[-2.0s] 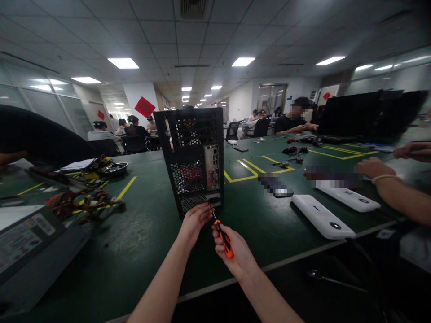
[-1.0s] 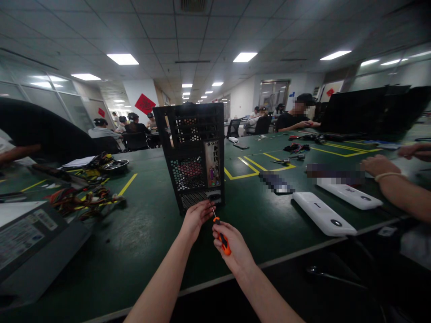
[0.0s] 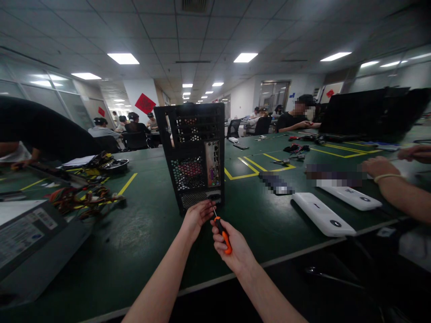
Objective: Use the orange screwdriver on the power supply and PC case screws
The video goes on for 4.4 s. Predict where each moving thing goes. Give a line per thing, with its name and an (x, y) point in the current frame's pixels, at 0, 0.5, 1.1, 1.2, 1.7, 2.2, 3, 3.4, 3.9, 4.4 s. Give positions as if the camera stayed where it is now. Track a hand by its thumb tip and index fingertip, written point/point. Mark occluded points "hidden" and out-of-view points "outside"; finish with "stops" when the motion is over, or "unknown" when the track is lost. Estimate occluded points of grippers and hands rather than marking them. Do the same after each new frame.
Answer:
orange and black screwdriver: (222, 232) (221, 232) (222, 232) (222, 232) (222, 232) (222, 231) (220, 231) (221, 233) (225, 231) (219, 218)
right hand: (221, 220)/(215, 222) (220, 220)/(215, 222) (220, 221)/(217, 223) (220, 221)/(216, 223) (217, 223)/(219, 224) (221, 220)/(219, 222) (218, 226)/(221, 220) (218, 222)/(221, 223) (222, 221)/(224, 223) (224, 226)/(215, 221)

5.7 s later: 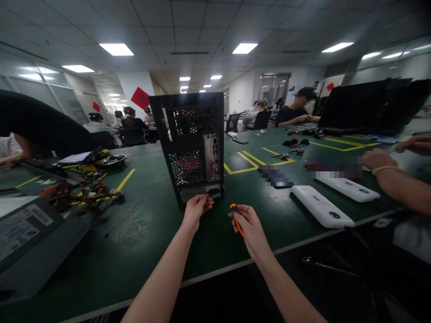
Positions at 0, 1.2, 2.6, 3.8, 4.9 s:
orange and black screwdriver: (236, 218) (239, 214) (245, 224) (246, 230) (242, 231)
left hand: (206, 198)/(209, 196) (211, 200)/(215, 196) (212, 208)/(211, 209) (215, 202)/(214, 200) (215, 202)/(214, 197)
right hand: (234, 212)/(237, 208) (237, 214)/(236, 209) (245, 226)/(240, 216) (244, 230)/(240, 221) (240, 231)/(235, 222)

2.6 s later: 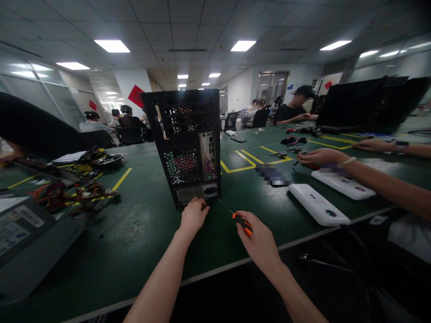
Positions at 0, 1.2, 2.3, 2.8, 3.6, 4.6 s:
orange and black screwdriver: (242, 223) (243, 230) (239, 230) (236, 225) (232, 222) (229, 222)
left hand: (209, 207)/(208, 209) (211, 201)/(211, 200) (212, 201)/(211, 196) (210, 200)/(213, 196) (210, 200)/(213, 194) (214, 200)/(217, 194)
right hand: (241, 225)/(237, 215) (240, 230)/(236, 220) (237, 231)/(232, 221) (236, 221)/(233, 216) (232, 213)/(229, 211) (228, 212)/(226, 211)

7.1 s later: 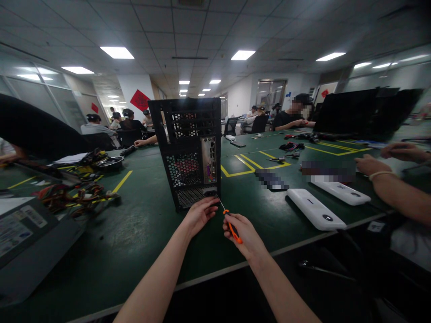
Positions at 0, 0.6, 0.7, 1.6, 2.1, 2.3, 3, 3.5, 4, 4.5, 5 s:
orange and black screwdriver: (231, 225) (230, 225) (229, 226) (231, 221) (225, 221) (223, 215) (230, 216) (229, 224) (231, 223) stops
right hand: (225, 215)/(227, 216) (224, 216)/(227, 216) (223, 217)/(227, 217) (228, 223)/(230, 214) (227, 225)/(222, 213) (224, 222)/(218, 212) (229, 220)/(225, 216) (228, 229)/(224, 228) (229, 224)/(226, 219) (230, 224)/(229, 225) (231, 223)/(226, 215)

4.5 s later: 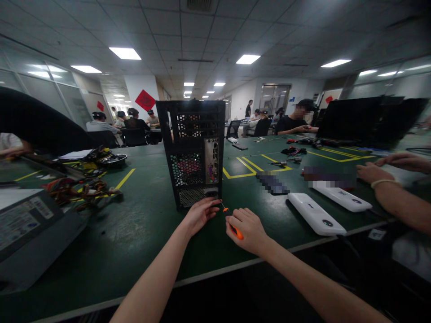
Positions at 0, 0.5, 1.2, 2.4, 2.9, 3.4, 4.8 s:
left hand: (212, 202)/(215, 198) (213, 202)/(215, 198) (213, 202)/(216, 198) (214, 202)/(218, 198) (215, 203)/(216, 198) (221, 204)/(216, 199) (217, 203)/(218, 198)
right hand: (230, 224)/(228, 225) (231, 224)/(226, 215) (229, 220)/(231, 216) (225, 214)/(222, 214) (226, 215)/(221, 213) (222, 230)/(224, 216) (231, 218)/(229, 214)

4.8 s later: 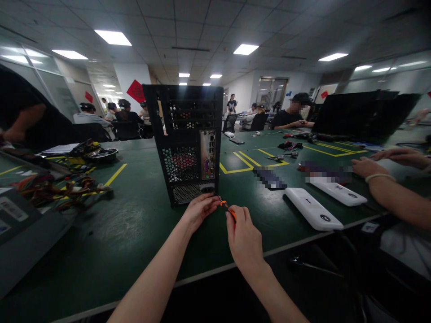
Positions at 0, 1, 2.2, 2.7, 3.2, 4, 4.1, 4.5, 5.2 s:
orange and black screwdriver: (230, 211) (222, 217) (221, 212) (222, 216) (224, 215) (230, 211) (230, 213) stops
right hand: (228, 216)/(226, 211) (220, 223)/(218, 214) (220, 222)/(216, 214) (220, 221)/(218, 214) (222, 219)/(223, 214) (229, 214)/(226, 208) (228, 215)/(226, 209) (230, 214)/(227, 213) (230, 213)/(228, 216)

